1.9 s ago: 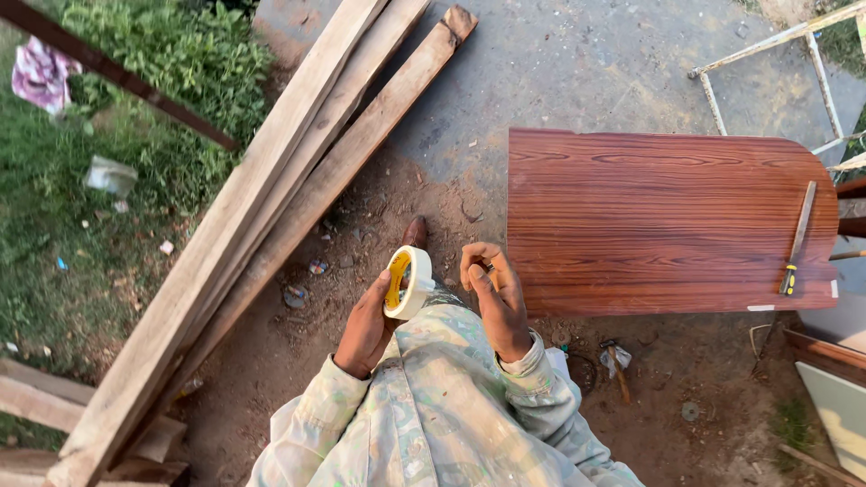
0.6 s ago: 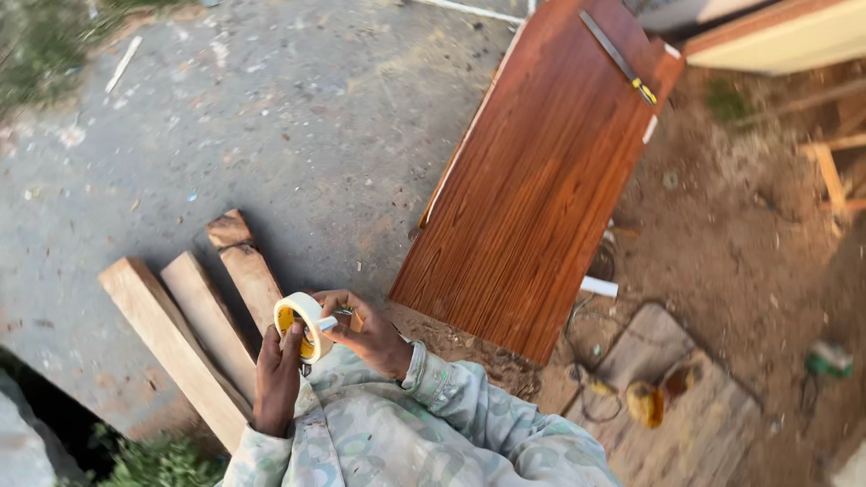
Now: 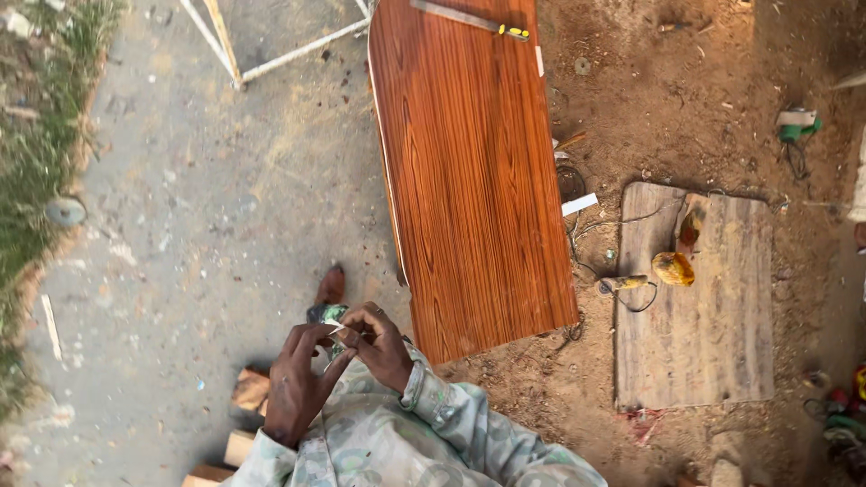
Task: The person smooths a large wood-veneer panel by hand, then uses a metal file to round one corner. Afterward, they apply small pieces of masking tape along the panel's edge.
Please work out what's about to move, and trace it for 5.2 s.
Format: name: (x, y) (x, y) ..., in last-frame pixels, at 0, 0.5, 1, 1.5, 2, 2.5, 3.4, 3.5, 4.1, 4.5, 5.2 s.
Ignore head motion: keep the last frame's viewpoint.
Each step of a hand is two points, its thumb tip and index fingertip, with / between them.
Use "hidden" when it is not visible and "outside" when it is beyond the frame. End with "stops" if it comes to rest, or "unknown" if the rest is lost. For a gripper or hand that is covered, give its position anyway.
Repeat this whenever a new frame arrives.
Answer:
roll of masking tape: (329, 338) (349, 313) (338, 292) (378, 278) (383, 277) (390, 281) (379, 275) (376, 275) (365, 271) (363, 268) (387, 264)
left hand: (355, 351)/(333, 324) (377, 299)/(375, 291) (373, 293)/(375, 289) (411, 287)/(410, 286) (413, 289)/(427, 274) (410, 288)/(415, 288) (404, 287)/(414, 288) (405, 288)/(414, 289) (367, 274)/(375, 269) (385, 272)/(386, 268) (413, 272)/(420, 258)
right hand: (331, 323)/(335, 319) (365, 310)/(376, 301) (357, 291)/(353, 286) (394, 288)/(388, 282) (397, 285)/(392, 282) (405, 280)/(407, 275) (408, 276)/(417, 269) (403, 277)/(409, 269) (354, 274)/(375, 270) (376, 274)/(382, 266) (400, 272)/(402, 266)

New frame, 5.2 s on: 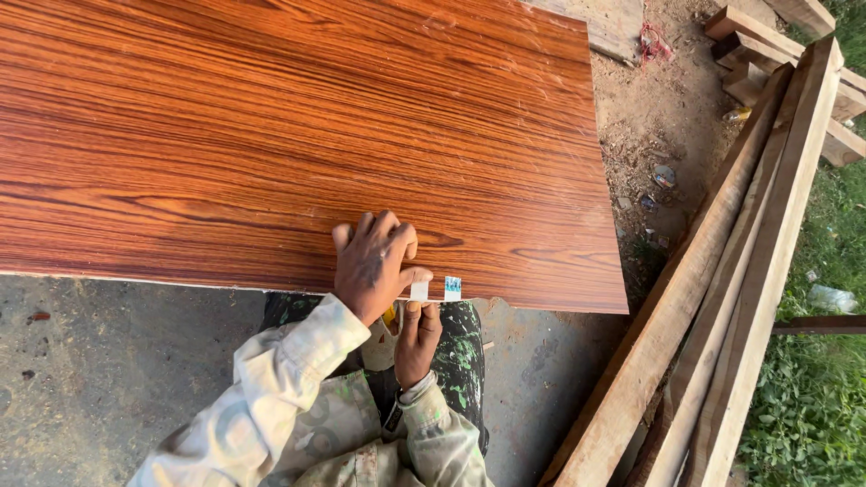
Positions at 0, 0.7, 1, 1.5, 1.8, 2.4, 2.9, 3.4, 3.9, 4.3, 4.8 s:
roll of masking tape: (394, 319) (392, 322) (392, 324) (392, 357) (382, 369) (381, 367) (373, 370) (361, 369) (368, 374) stops
left hand: (430, 276)/(406, 255) (413, 291)/(419, 276) (424, 290)/(425, 277) (426, 306)/(426, 270) (330, 319)/(316, 282) (322, 302)/(283, 284) (217, 368)/(210, 365) (252, 330)/(193, 298) (324, 323)/(258, 284) (298, 321)/(264, 309) (140, 466)/(84, 457)
right hand: (416, 299)/(405, 291) (417, 288)/(431, 258) (414, 270)/(405, 261) (407, 331)/(399, 310) (388, 361)/(384, 336) (388, 358)/(383, 339) (377, 370)/(371, 348) (367, 370)/(360, 348) (374, 373)/(367, 350) (377, 371)/(372, 348) (375, 367)/(372, 345)

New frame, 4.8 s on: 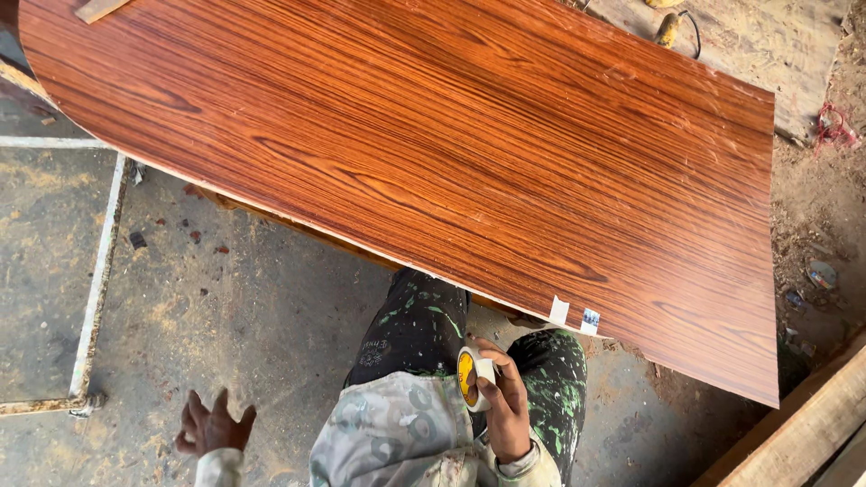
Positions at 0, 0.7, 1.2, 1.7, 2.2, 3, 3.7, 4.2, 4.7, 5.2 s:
roll of masking tape: (475, 377) (484, 377) (485, 360) (485, 345) (482, 342) (479, 339) (461, 371) (463, 344) (469, 326) hidden
left hand: (264, 395)/(229, 372) (490, 368)/(484, 354) (505, 323)/(503, 319) (526, 305)/(517, 287) (525, 320)/(529, 305) (512, 303)/(523, 286) (471, 358)/(468, 348) (495, 301)/(494, 293) (511, 280)/(497, 259) (480, 295)/(493, 284)
right hand: (481, 378)/(482, 356) (482, 390)/(486, 358) (499, 340)/(493, 328) (510, 326)/(501, 313) (503, 302)/(505, 293) (501, 289)/(495, 289) (464, 377)/(473, 332) (486, 323)/(474, 323) (481, 294)/(474, 286) (487, 295)/(500, 271)

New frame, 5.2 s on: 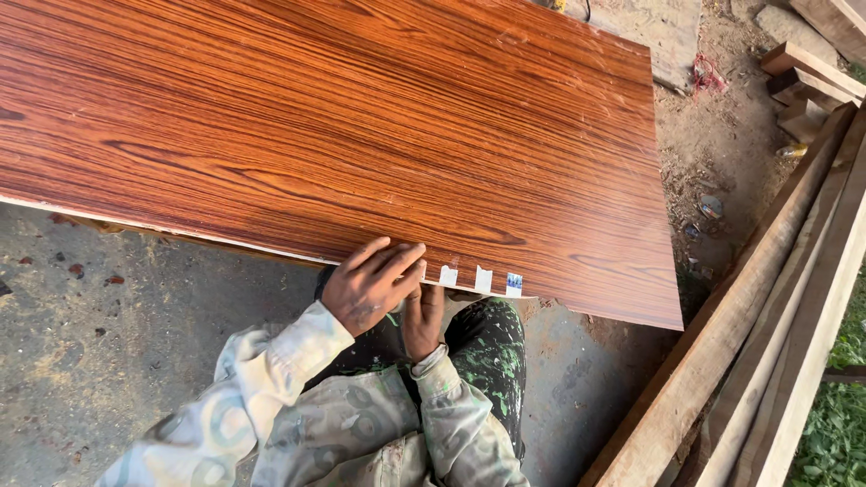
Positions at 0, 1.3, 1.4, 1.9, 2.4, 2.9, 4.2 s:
roll of masking tape: hidden (368, 358) (366, 354) (367, 355) (363, 321) (375, 325) (356, 329)
left hand: (406, 278)/(418, 264) (368, 332)/(357, 313) (366, 330)/(357, 318) (365, 333)/(365, 321) (385, 271)/(372, 264) (401, 276)/(391, 259) (360, 322)/(344, 292)
right hand: (413, 276)/(423, 249) (380, 363)/(372, 328) (375, 365)/(368, 328) (377, 356)/(396, 306) (380, 296)/(369, 291) (375, 276)/(383, 254) (361, 345)/(347, 305)

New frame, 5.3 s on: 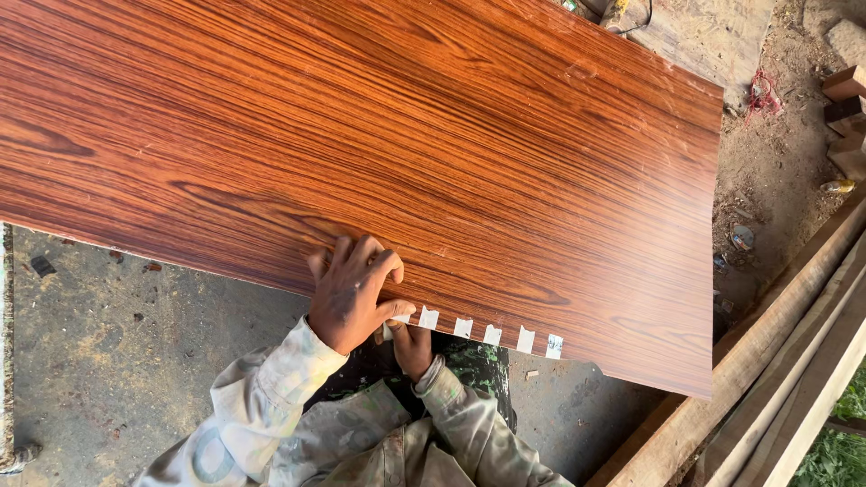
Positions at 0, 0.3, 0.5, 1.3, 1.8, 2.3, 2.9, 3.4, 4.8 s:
roll of masking tape: (387, 330) (386, 334) (385, 337) (382, 347) (358, 368) (348, 372) (353, 327) (361, 320) (447, 353)
large wood-veneer panel: (379, 152) (379, 152) (379, 152) (379, 152) (379, 152) (379, 152) (379, 152) (379, 152) (363, 142)
left hand: (411, 309)/(391, 279) (409, 323)/(407, 301) (388, 315)/(408, 300) (413, 289)/(426, 268) (359, 357)/(348, 343) (359, 331)/(358, 325) (376, 294)/(350, 269) (372, 312)/(371, 287) (165, 211)/(159, 221)
right hand: (382, 304)/(376, 295) (387, 297)/(400, 273) (392, 290)/(384, 275) (387, 308)/(373, 306) (359, 377)/(343, 339) (355, 347)/(337, 321) (355, 300)/(342, 297) (353, 283)/(346, 267) (488, 325)/(466, 313)

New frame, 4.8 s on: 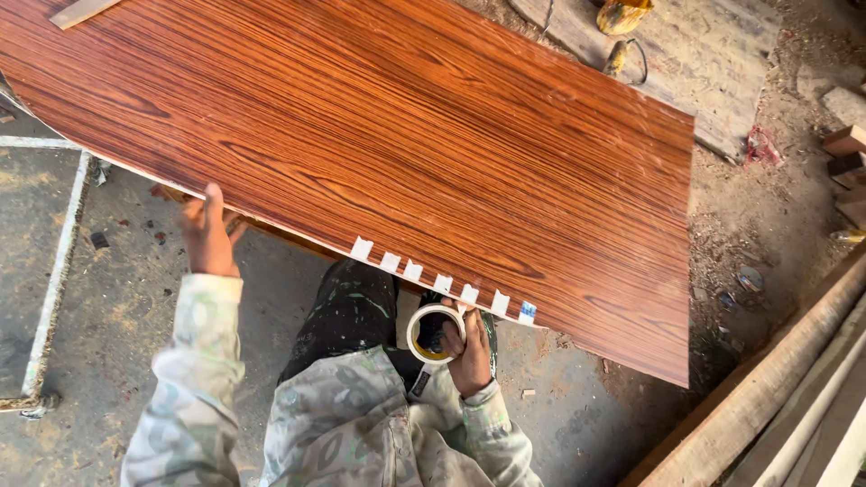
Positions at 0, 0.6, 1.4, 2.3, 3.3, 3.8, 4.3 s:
roll of masking tape: (434, 333) (469, 329) (483, 354) (440, 352) hidden hidden hidden
large wood-veneer panel: (372, 133) (371, 146) (411, 155) stops
left hand: (212, 169)/(204, 186) (245, 157)/(245, 161) (363, 297)/(370, 281) (447, 321)/(459, 321) (462, 302)/(442, 287) (440, 298)/(449, 287) (448, 300)/(454, 291)
right hand: (474, 308)/(455, 298) (503, 314)/(494, 300) (506, 342)/(497, 325) (446, 345)/(444, 327) (438, 322)/(434, 309) (446, 312)/(448, 290) (448, 297)/(456, 269)

